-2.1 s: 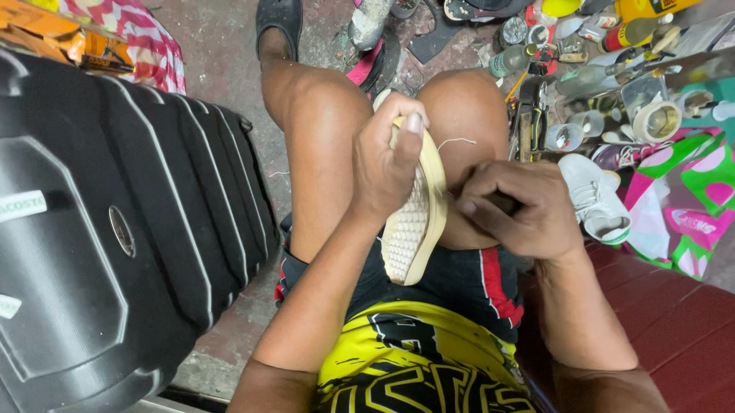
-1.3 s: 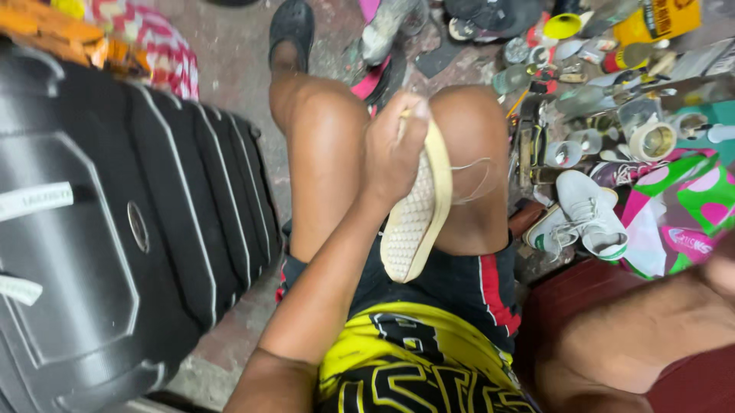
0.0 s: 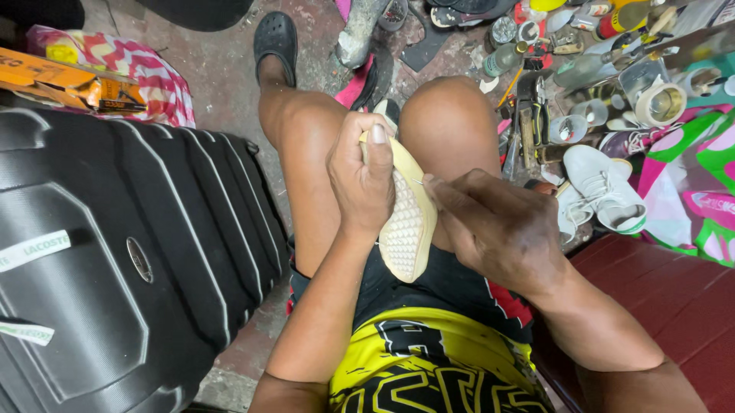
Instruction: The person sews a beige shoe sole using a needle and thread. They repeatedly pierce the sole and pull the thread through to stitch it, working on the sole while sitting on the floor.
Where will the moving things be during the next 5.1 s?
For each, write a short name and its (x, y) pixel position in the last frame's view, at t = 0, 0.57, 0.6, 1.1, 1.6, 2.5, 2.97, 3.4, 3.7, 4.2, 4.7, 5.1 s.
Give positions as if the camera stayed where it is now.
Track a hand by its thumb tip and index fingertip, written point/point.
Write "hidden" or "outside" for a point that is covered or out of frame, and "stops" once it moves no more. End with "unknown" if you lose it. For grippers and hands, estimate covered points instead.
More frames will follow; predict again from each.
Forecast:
beige shoe sole: (408, 206) (419, 209) (419, 209) (422, 151) (389, 118) (414, 132) (443, 89) (432, 122) (415, 124) (406, 123) (427, 129) (457, 136)
wooden-handled sewing awl: (448, 195) (462, 194) (462, 192) (527, 134) hidden hidden hidden hidden (482, 72) (471, 96) (569, 147) (611, 169)
white thread: hidden hidden hidden (494, 112) hidden hidden hidden (343, 43) outside (397, 37) (514, 115) (531, 151)
left hand: (380, 128)/(386, 134) (388, 137)/(420, 147) (389, 137)/(418, 146) (443, 25)/(429, 43) (351, 2)/(371, 21) (385, 69)/(384, 30) (367, 45)/(374, 79) (261, 10)/(287, 43) (234, 0)/outside (396, 13)/(406, 29) (424, 31)/(442, 56) (481, 51)/(482, 71)
right hand: (443, 201)/(430, 180) (433, 205)/(438, 205) (434, 202)/(439, 203) (532, 132)/(518, 140) outside (483, 59)/(482, 54) (501, 38)/(502, 36) (479, 50)/(474, 47) (446, 74)/(452, 66) (430, 101)/(448, 90) (576, 124)/(583, 133) (611, 159)/(611, 150)

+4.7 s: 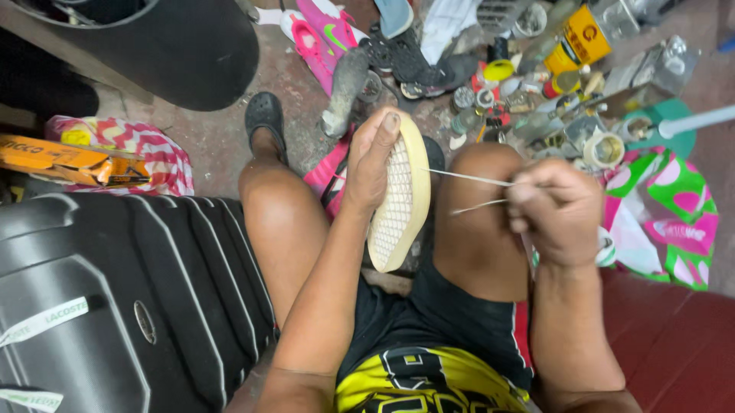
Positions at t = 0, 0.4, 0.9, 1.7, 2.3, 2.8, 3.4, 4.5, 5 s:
beige shoe sole: (402, 192) (428, 196) (433, 196) (436, 198) (441, 196) (437, 188) (381, 159) (379, 161) (385, 170)
wooden-handled sewing awl: (519, 201) (558, 216) (498, 213) (499, 216) (487, 203) (483, 190) hidden (456, 158) (563, 156)
white thread: (471, 178) (488, 206) (487, 188) (485, 158) (481, 155) (455, 159) (421, 163) (416, 173) (456, 169)
left hand: (392, 118)/(409, 134) (439, 130)/(443, 143) (445, 139)/(444, 144) (446, 137)/(442, 142) (454, 142)/(440, 144) (455, 136)/(443, 137) (384, 95)/(380, 109) (382, 96)/(371, 105) (371, 93)/(381, 113)
right hand: (521, 183)/(529, 189) (556, 209)/(555, 201) (485, 204)/(475, 178) (486, 208)/(476, 182) (487, 214)/(480, 186) (466, 192)/(470, 191) (660, 235)/(625, 240) (449, 151)/(450, 151) (582, 130)/(562, 139)

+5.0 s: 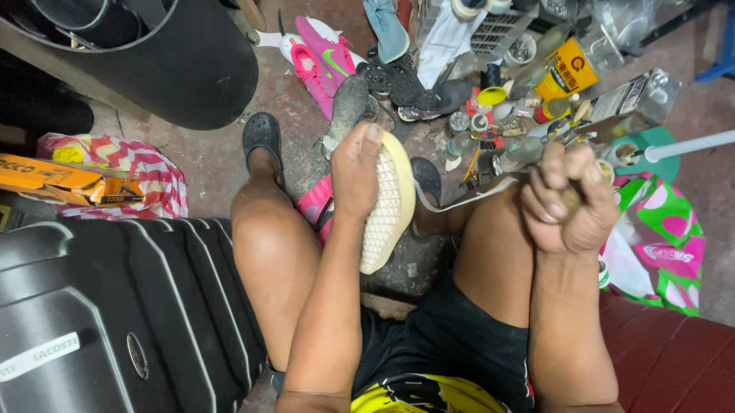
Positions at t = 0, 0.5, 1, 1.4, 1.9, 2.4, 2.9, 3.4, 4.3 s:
beige shoe sole: (388, 201) (423, 227) (439, 234) (446, 232) (433, 232) (421, 209) (393, 193) (400, 212) (415, 213)
wooden-handled sewing awl: (565, 195) (490, 246) (501, 260) (501, 258) (477, 240) (509, 252) (572, 255) (444, 247) (462, 241)
white thread: (459, 203) hidden hidden hidden hidden (467, 228) (408, 213) (416, 216) (436, 223)
left hand: (376, 128)/(385, 145) (415, 168)/(430, 175) (445, 170)/(445, 174) (456, 175)/(441, 178) (445, 169)/(435, 183) (423, 153)/(419, 165) (365, 137)/(398, 158) (373, 150)/(404, 167) (393, 151)/(400, 166)
right hand: (583, 171)/(564, 179) (474, 240)/(466, 218) (482, 248)/(474, 227) (493, 256)/(483, 233) (457, 240)/(462, 238) (500, 259)/(497, 259) (581, 235)/(575, 222) (430, 236)/(419, 216) (454, 234)/(445, 213)

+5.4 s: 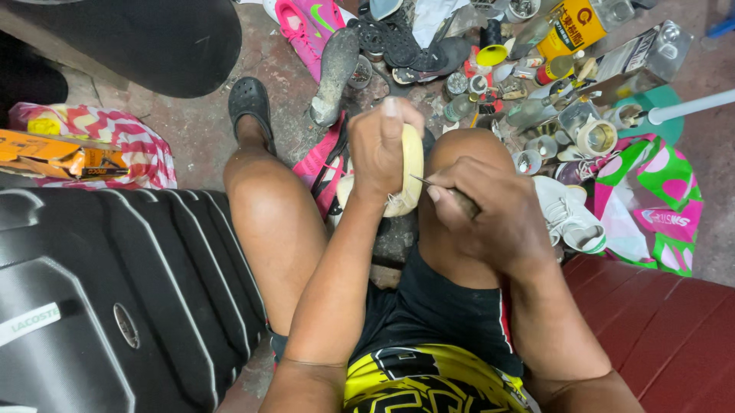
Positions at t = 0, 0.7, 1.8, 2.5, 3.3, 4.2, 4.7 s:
beige shoe sole: (407, 172) (408, 179) (343, 158) (424, 278) (435, 303) (441, 278) (428, 232)
wooden-handled sewing awl: (455, 197) (456, 193) hidden (476, 202) (480, 223) (496, 218) (488, 229)
white thread: hidden (417, 204) (351, 113) (392, 142) (453, 186) (386, 224) (464, 154)
left hand: (389, 104)/(414, 134) (403, 110)/(412, 138) (311, 91)/(325, 106) (401, 234)/(392, 222) (439, 256)/(428, 240) (341, 210)/(331, 190) (411, 225)/(423, 207)
right hand: (438, 193)/(440, 183) (433, 194)/(435, 197) unknown

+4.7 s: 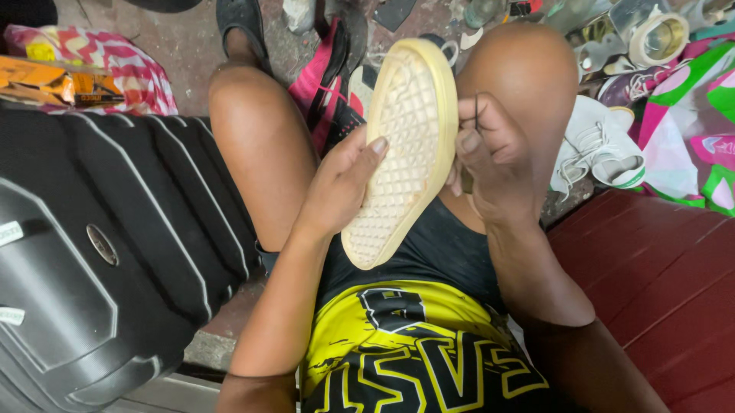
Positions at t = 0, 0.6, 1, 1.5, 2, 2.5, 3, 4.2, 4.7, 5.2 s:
beige shoe sole: (402, 155) (353, 109) (350, 78) (372, 103) (402, 78) (411, 154) (412, 154) (368, 186) stops
wooden-handled sewing awl: (471, 149) (444, 147) (448, 148) (504, 141) (490, 130) (496, 126) (487, 133) (408, 177) (400, 177) (400, 178)
left hand: (383, 146)/(403, 125) (326, 86)/(355, 80) (323, 72)/(335, 57) (332, 90)/(353, 66) (332, 113)/(397, 118) (382, 144)/(393, 91) (396, 145)/(403, 141) (339, 130)/(362, 111) (333, 132)/(353, 107) (332, 132)/(349, 108)
right hand: (459, 132)/(444, 117) (416, 153)/(409, 143) (409, 172)/(431, 83) (493, 178)/(495, 48) (492, 111)/(517, 0) (520, 76)/(458, 29) (501, 89)/(442, 41) (386, 174)/(379, 153) (382, 170)/(365, 150) (381, 172)/(365, 149)

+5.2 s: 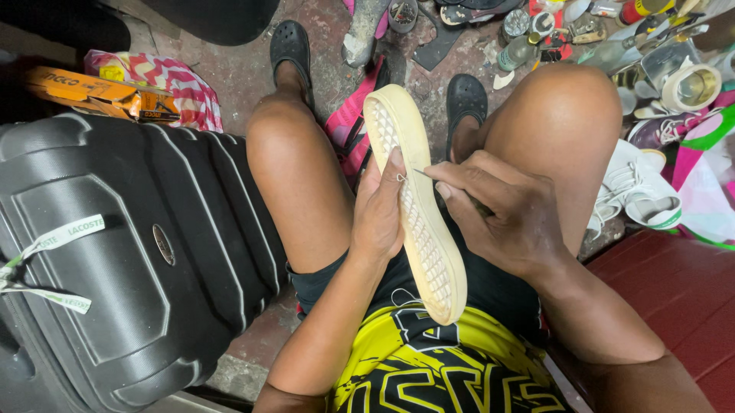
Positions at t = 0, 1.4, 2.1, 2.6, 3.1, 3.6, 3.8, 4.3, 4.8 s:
beige shoe sole: (417, 204) (426, 209) (429, 216) (396, 213) (368, 147) (391, 128) (412, 96) (470, 49) (436, 12)
wooden-handled sewing awl: (465, 196) (461, 189) (493, 203) (497, 194) (515, 186) (476, 151) (511, 136) (551, 112) (551, 120)
left hand: (395, 154)/(409, 133) (430, 167)/(417, 158) (432, 176)/(420, 157) (386, 157)/(412, 159) (327, 113)/(335, 102) (339, 69)/(349, 53) (318, 88)/(354, 44) (448, 399)/(454, 377) (356, 103)/outside
right hand: (446, 190)/(435, 168) (449, 182)/(457, 177) (470, 213)/(476, 208) (480, 199)/(475, 180) (508, 162)/(504, 167) (443, 160)/(459, 148) (476, 142)/(473, 107) (516, 116)/(506, 81) (493, 113)/(516, 76)

